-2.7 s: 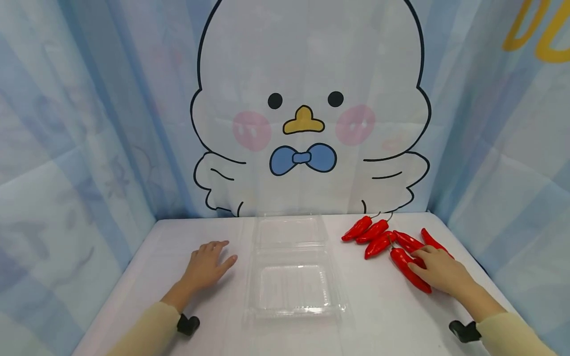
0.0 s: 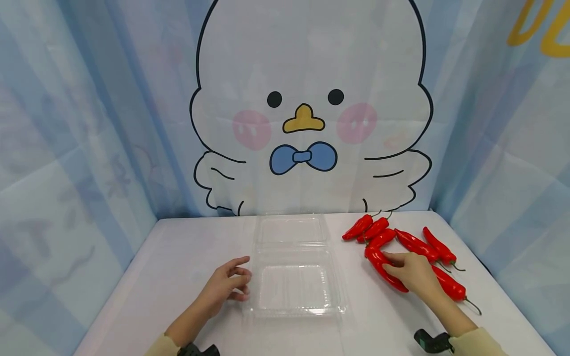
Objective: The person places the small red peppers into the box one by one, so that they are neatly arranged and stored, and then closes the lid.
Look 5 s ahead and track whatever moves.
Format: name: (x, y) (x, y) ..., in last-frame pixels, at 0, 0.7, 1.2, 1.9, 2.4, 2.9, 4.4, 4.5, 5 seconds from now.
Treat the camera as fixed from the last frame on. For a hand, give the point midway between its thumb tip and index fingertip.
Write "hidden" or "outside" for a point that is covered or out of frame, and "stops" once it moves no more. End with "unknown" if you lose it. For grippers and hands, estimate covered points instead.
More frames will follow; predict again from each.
red chili pepper: (384, 268) (372, 264) (361, 262) (329, 264) (313, 272) (301, 285) (304, 303) stops
right hand: (384, 261) (374, 259) (364, 256) (333, 258) (317, 268) (305, 281) (304, 300) (303, 298) (303, 293)

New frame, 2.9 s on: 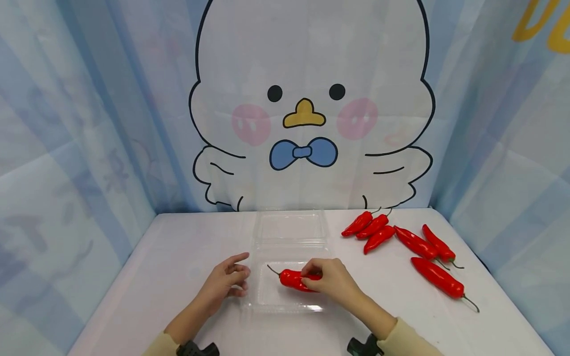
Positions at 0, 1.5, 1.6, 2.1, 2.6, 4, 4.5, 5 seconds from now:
red chili pepper: (300, 281) (303, 299) stops
right hand: (304, 277) (303, 296) (302, 294) (302, 289) (302, 287) (327, 265) (346, 263) (378, 264)

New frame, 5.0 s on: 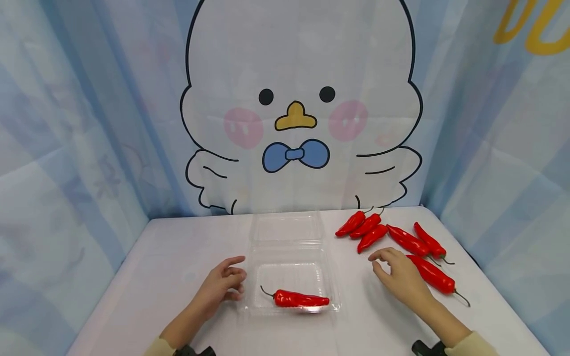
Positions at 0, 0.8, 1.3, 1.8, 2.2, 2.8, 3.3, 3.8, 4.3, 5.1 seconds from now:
red chili pepper: (432, 274) (432, 274) (426, 273) (420, 278) (406, 278) (394, 280) (389, 280) (390, 282) stops
right hand: (371, 263) (423, 259) (427, 266) (420, 270) (409, 273) (399, 277) (392, 277) (391, 278) (389, 280) (391, 284)

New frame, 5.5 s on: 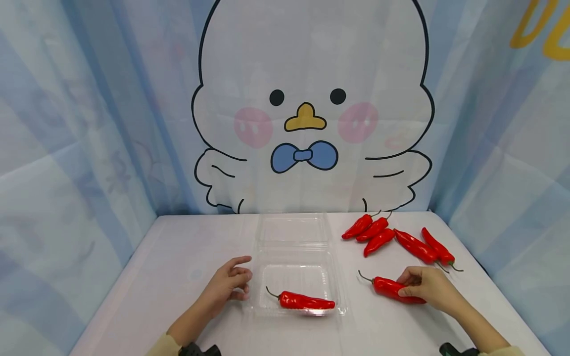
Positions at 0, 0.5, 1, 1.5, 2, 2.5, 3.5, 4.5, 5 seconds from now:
red chili pepper: (397, 291) (393, 286) (385, 280) (374, 275) (357, 272) (333, 277) (308, 286) stops
right hand: (398, 287) (394, 282) (386, 275) (376, 270) (358, 265) (336, 268) (309, 282) stops

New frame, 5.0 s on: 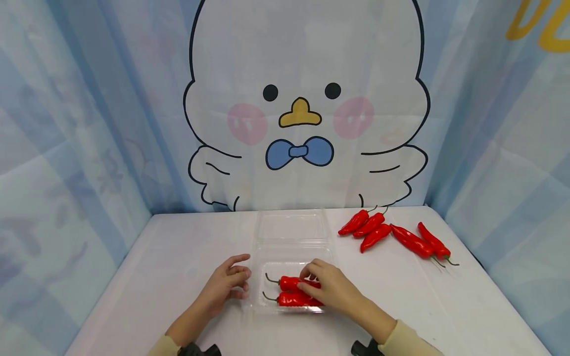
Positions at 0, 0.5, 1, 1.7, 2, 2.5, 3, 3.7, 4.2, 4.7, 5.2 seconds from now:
right hand: (302, 282) (305, 279) (313, 270) (331, 252) (343, 244) (362, 240) (377, 238) (379, 237) (381, 237) (382, 232) (375, 229)

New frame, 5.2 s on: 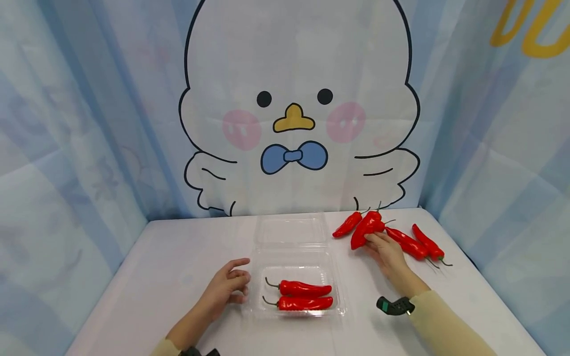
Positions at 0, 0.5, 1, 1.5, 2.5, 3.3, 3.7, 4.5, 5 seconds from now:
red chili pepper: (365, 229) (346, 227) (324, 235) (308, 247) (301, 264) (300, 273) stops
right hand: (370, 231) (352, 229) (331, 235) (316, 249) (307, 267) (306, 275) (305, 272) (310, 258) (319, 249)

